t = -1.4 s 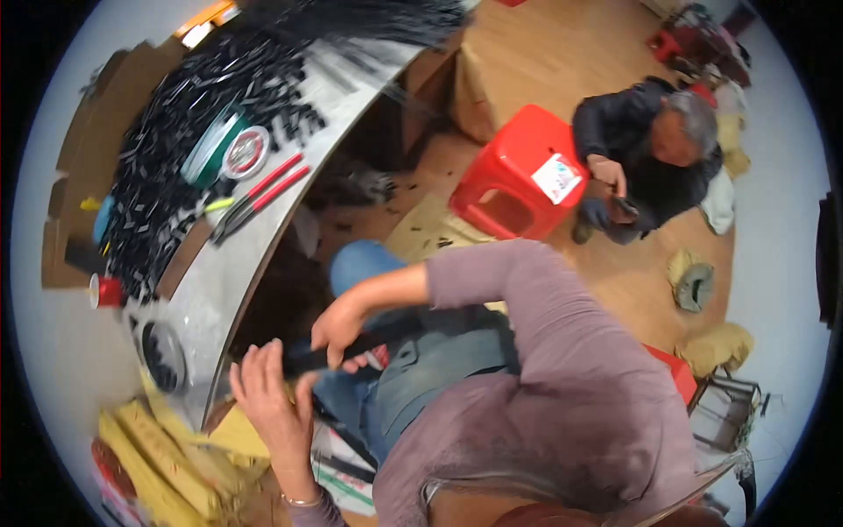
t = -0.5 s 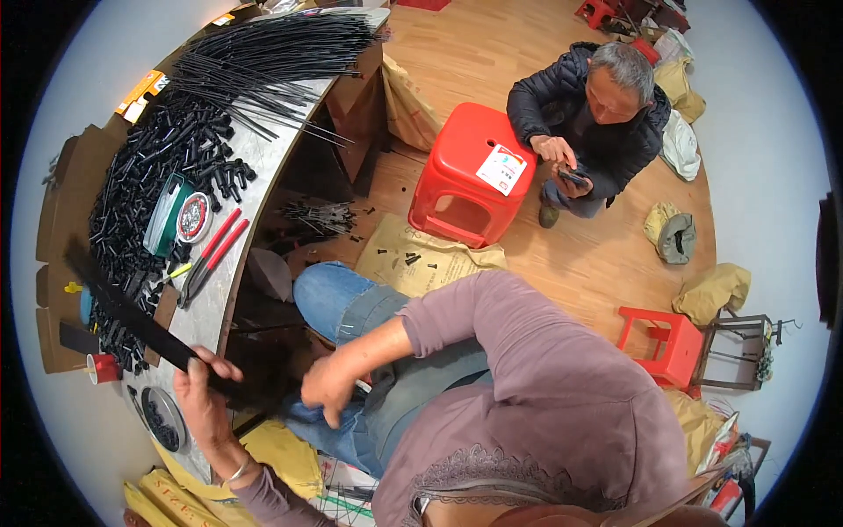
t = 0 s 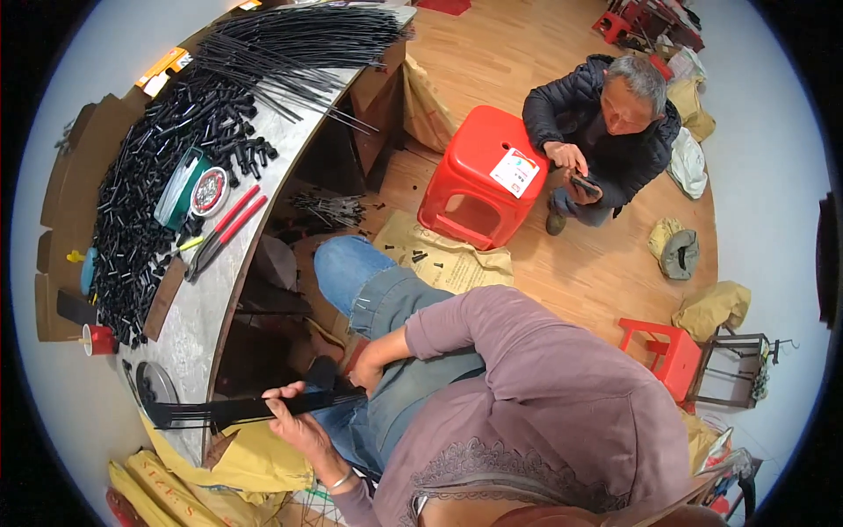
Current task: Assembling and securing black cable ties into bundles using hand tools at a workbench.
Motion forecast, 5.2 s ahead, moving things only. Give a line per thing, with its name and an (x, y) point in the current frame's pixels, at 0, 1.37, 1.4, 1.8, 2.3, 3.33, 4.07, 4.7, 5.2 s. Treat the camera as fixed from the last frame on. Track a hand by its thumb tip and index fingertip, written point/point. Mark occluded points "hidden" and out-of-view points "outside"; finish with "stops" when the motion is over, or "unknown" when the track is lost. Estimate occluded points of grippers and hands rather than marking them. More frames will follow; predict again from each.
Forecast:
bundle of thin black ribs: (263, 407) (335, 401) (336, 401) (330, 394) (337, 388) (321, 327) (315, 326) (324, 339) (319, 370)
black plastic runner sleeve: hidden hidden hidden hidden hidden hidden hidden (130, 220) (224, 371)
thin metal wire: hidden (265, 367) (266, 368) (255, 355) (275, 339) hidden hidden hidden (269, 319)
left hand: (270, 399)/(281, 390) (278, 369)/(269, 345) (277, 369)/(269, 345) (266, 367)/(269, 344) (281, 361)/(273, 338) (138, 169)/(132, 167) (159, 191)/(150, 199) (128, 204)/(133, 209) (224, 362)/(233, 353)
right hand: (376, 398)/(369, 386) (279, 332)/(273, 322) (280, 330)/(276, 321) (274, 321)/(275, 314) (314, 379)/(306, 380) (293, 326)/(291, 336) (288, 328)/(283, 341) (283, 319)/(281, 331) (273, 343)/(273, 354)

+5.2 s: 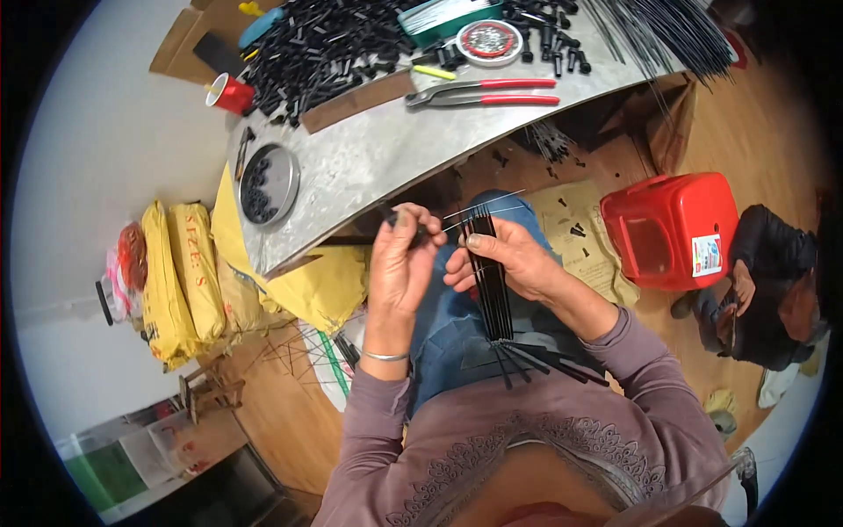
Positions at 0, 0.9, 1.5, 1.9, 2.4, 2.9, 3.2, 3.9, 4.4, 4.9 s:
bundle of thin black ribs: (494, 292) (483, 305) (485, 304) (485, 305) (484, 304) (486, 304) (484, 304) (486, 311) stops
black plastic runner sleeve: (394, 217) (407, 211) (408, 209) (406, 213) (400, 214) (403, 238) (403, 240) (413, 245) (409, 258) (407, 259)
thin metal wire: (485, 208) (474, 219) (476, 217) (474, 218) (476, 218) (477, 215) (473, 214) (472, 218) stops
left hand: (403, 211)/(417, 208) (424, 213)/(434, 206) (429, 204)/(436, 202) (429, 210)/(437, 205) (425, 207)/(438, 204) (448, 239)/(443, 223) (444, 240)/(441, 222) (442, 247)/(446, 225) (441, 251)/(443, 227) (441, 255)/(439, 242)
right hand: (473, 234)/(457, 239) (458, 256)/(446, 252) (463, 251)/(453, 252) (462, 253)/(451, 253) (459, 255)/(450, 249) (460, 254)/(453, 251) (456, 264)/(462, 265) (457, 262)/(464, 274) (449, 267)/(459, 281) (451, 272)/(459, 283)

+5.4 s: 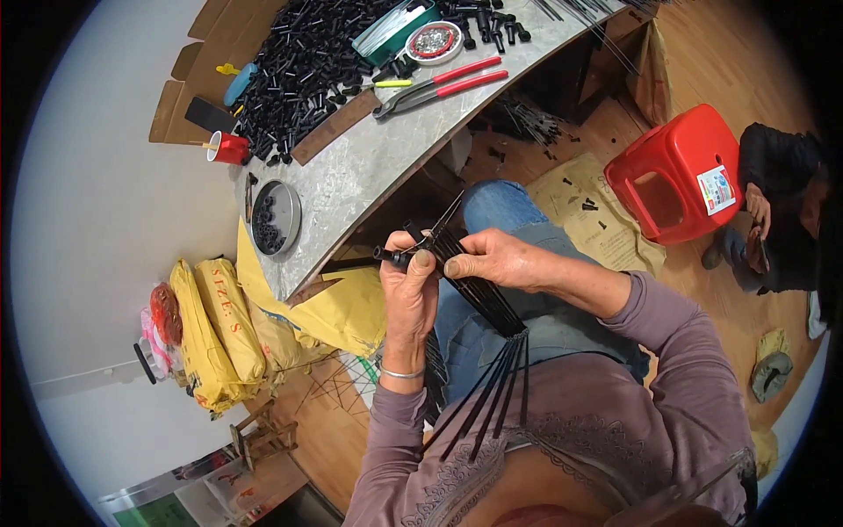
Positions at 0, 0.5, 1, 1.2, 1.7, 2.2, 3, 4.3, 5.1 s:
black plastic runner sleeve: (393, 257) (393, 265) (389, 272) (392, 269) (393, 272) (396, 272) (412, 213) (410, 197) (404, 211)
left hand: (423, 255)/(415, 242) (427, 264)/(417, 249) (425, 263)/(426, 251) (425, 261)/(426, 243) (428, 265)/(427, 248) (436, 254)/(434, 247) (373, 184)/(425, 193) (416, 195)/(423, 177) (388, 202)/(413, 191)
right hand: (442, 270)/(446, 276) (445, 274)/(454, 284) (444, 268)/(440, 265) (446, 263)/(442, 265) (449, 267)/(447, 267) (447, 264)/(431, 242) (443, 249)/(437, 240) (444, 245)/(440, 240) (436, 253)/(426, 243)

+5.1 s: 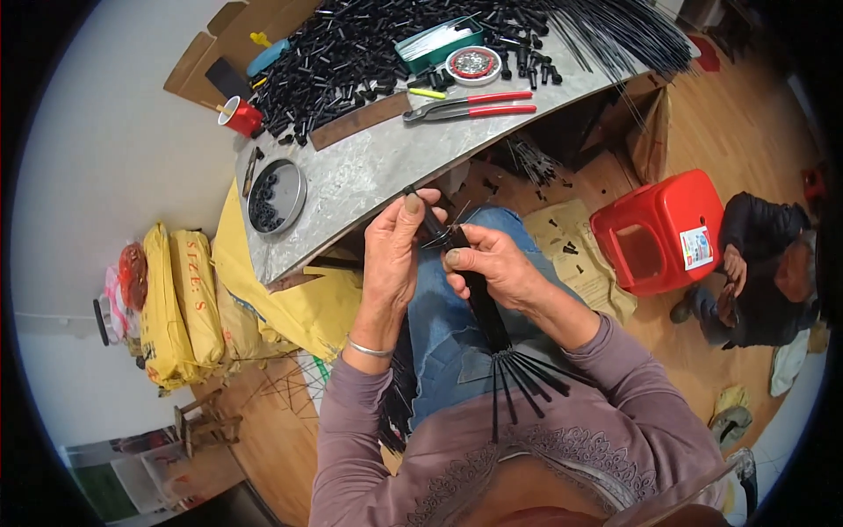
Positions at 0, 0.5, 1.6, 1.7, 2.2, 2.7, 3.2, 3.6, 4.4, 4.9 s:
bundle of thin black ribs: (483, 307) (487, 301) (486, 308) (485, 307) (492, 309) (490, 301) (503, 303) (460, 274) (457, 278) (443, 276)
black plastic runner sleeve: (424, 212) (423, 204) (424, 212) (425, 211) (436, 212) (435, 203) (455, 180) (439, 176) (430, 188) (412, 188)
thin metal wire: (458, 221) (467, 218) (461, 228) (463, 228) (474, 227) (476, 215) (490, 198) (483, 202) (468, 210) (454, 209)
left hand: (414, 199)/(435, 196) (449, 246)/(440, 224) (440, 256)/(432, 222) (440, 257)/(433, 222) (450, 259)/(450, 222) (452, 253)/(449, 203) (493, 298)/(495, 263) (450, 210)/(435, 188) (446, 227)/(434, 207) (426, 225)/(416, 211)
right hand: (448, 257)/(437, 247) (454, 255)/(447, 249) (455, 267)/(457, 272) (455, 268)/(456, 272) (459, 271)/(453, 266) (456, 257)/(440, 250) (463, 227)/(455, 223) (449, 232)/(452, 201) (455, 242)/(465, 251) (442, 239)/(447, 249)

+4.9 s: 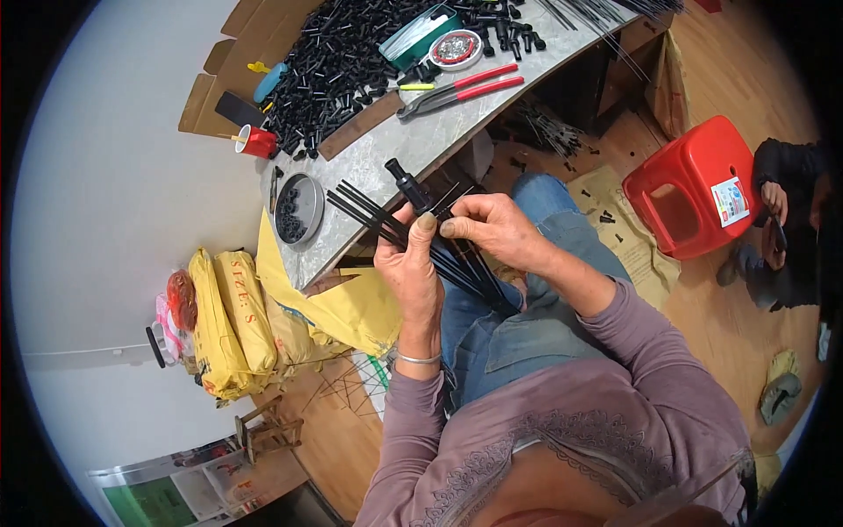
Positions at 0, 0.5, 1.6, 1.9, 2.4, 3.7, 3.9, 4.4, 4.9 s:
thin metal wire: (452, 196) (444, 197) (448, 203) (446, 205) (450, 205) (443, 213) (441, 209) (448, 210) (446, 214)
left hand: (424, 217)/(416, 204) (427, 220)/(416, 207) (426, 227)/(416, 209) (429, 228)/(420, 209) (428, 224)/(428, 211) (415, 227)/(414, 208) (418, 226)/(413, 207) (417, 231)/(416, 211) (411, 227)/(421, 206)
right hand: (445, 228)/(452, 236) (441, 224)/(452, 235) (443, 233)/(453, 244) (440, 237)/(455, 242) (442, 239)/(455, 247) (439, 248)/(462, 249) stops

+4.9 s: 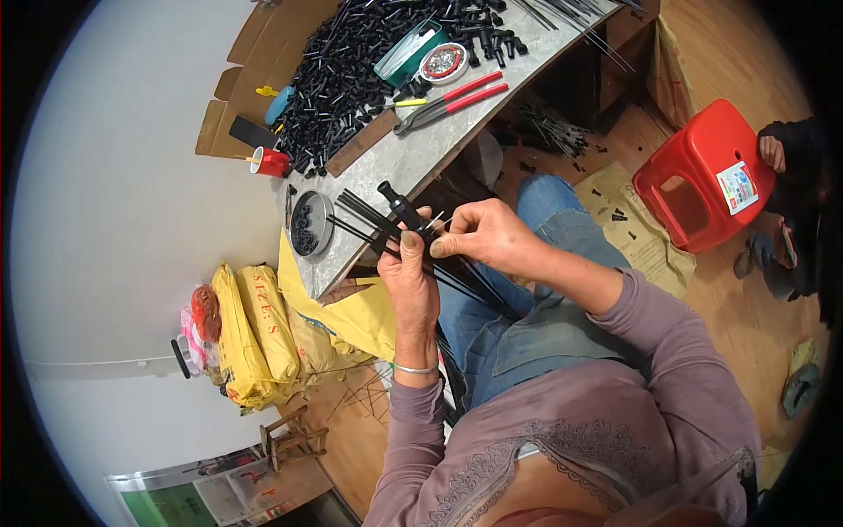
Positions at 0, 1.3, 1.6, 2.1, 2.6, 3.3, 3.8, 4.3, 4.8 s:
bundle of thin black ribs: (452, 270) (445, 261) (446, 260) (440, 256) (443, 253) (439, 257) (437, 266) stops
thin metal wire: (439, 220) (438, 210) (436, 213) (425, 212) (436, 212) (429, 219) (424, 224) (422, 226) (427, 231)
red-handled pliers: (447, 103) (447, 103) (447, 103) (447, 103) (447, 103) (447, 103) (447, 103) (441, 117) (494, 215)
right hand: (436, 250)/(459, 249) (428, 234)/(427, 213) (427, 238)/(427, 217) (430, 221)/(432, 195) (451, 206)/(455, 217) (455, 511)/(428, 489) (437, 155)/(436, 146) (464, 123)/(469, 109) (539, 213)/(531, 196)

